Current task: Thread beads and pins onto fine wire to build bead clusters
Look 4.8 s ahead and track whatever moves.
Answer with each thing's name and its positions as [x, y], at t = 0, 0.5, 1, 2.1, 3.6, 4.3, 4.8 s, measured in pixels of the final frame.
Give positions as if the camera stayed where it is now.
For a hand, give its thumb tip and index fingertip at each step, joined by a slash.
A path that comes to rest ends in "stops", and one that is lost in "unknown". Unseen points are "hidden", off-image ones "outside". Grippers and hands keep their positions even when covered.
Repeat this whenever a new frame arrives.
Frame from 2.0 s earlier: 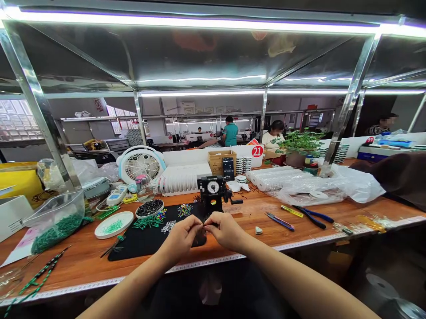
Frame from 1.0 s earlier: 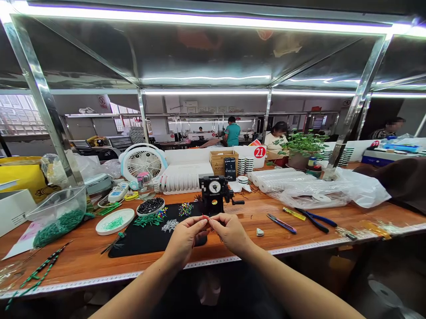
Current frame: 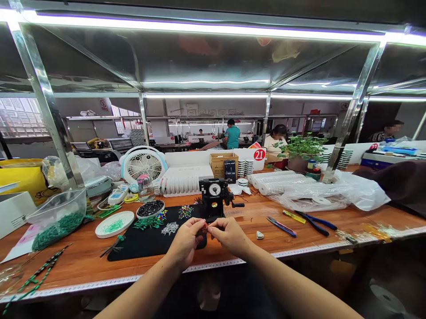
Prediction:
left hand: [207, 221]/[205, 223] [208, 227]/[207, 225] [210, 231]/[210, 236] [207, 226]/[206, 229] [211, 233]/[217, 233] [206, 228]/[206, 232] [208, 230]/[208, 243]

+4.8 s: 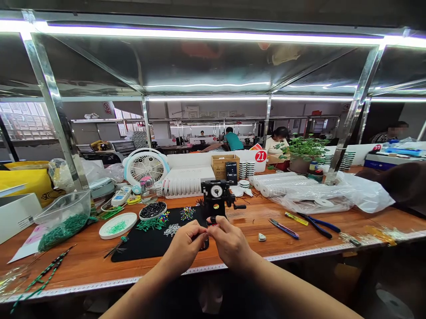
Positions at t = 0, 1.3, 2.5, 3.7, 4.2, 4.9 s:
thin black cord with bead: [207, 231] [208, 230] [211, 237] [220, 236] [202, 303] [214, 261]
left hand: [210, 232]/[210, 244] [209, 232]/[211, 242] [211, 233]/[211, 238] [221, 238]/[217, 247] unknown
right hand: [215, 233]/[204, 233] [213, 229]/[211, 230] [216, 226]/[218, 237] [221, 226]/[223, 236] [203, 286]/[206, 294] [213, 240]/[211, 252]

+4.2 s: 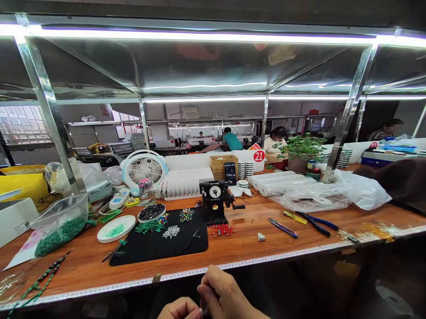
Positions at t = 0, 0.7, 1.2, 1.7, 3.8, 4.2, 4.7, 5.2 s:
thin black cord with bead: [201, 306] [213, 263] [198, 268] [200, 271] hidden [204, 277] [199, 266] [191, 258]
blue-handled pliers: [316, 222] [316, 222] [316, 222] [316, 222] [324, 220] [232, 279] [212, 270] [210, 272]
right hand: [202, 288]/[206, 296] [211, 241]/[210, 254] [198, 277]/[202, 284] [202, 279]/[208, 285] [318, 224]/[324, 228] [239, 287]/[240, 307] [220, 271]/[229, 291] [214, 277]/[220, 302]

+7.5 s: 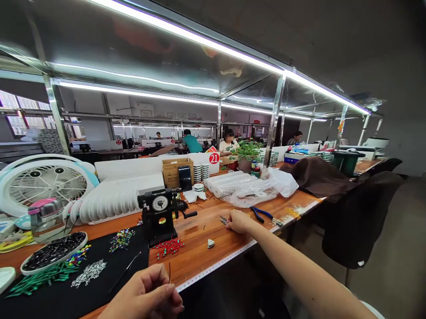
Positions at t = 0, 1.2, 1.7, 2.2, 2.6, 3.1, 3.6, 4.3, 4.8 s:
thin black cord with bead: [170, 275] [203, 224] [213, 221] [209, 222] [209, 215] [210, 208] stops
blue and pink thread snips: [226, 222] [215, 227] [221, 220] [238, 218] stops
yellow lighter: [242, 216] [242, 216] [242, 216] [235, 212] [228, 208] [213, 215] stops
left hand: [182, 280]/[168, 294] [204, 225]/[203, 233] [216, 221]/[213, 228] [212, 221]/[208, 226] [210, 216]/[209, 220] [209, 209]/[210, 215] stops
right hand: [228, 227]/[230, 224] [214, 224]/[213, 240] [220, 221]/[220, 232] unknown

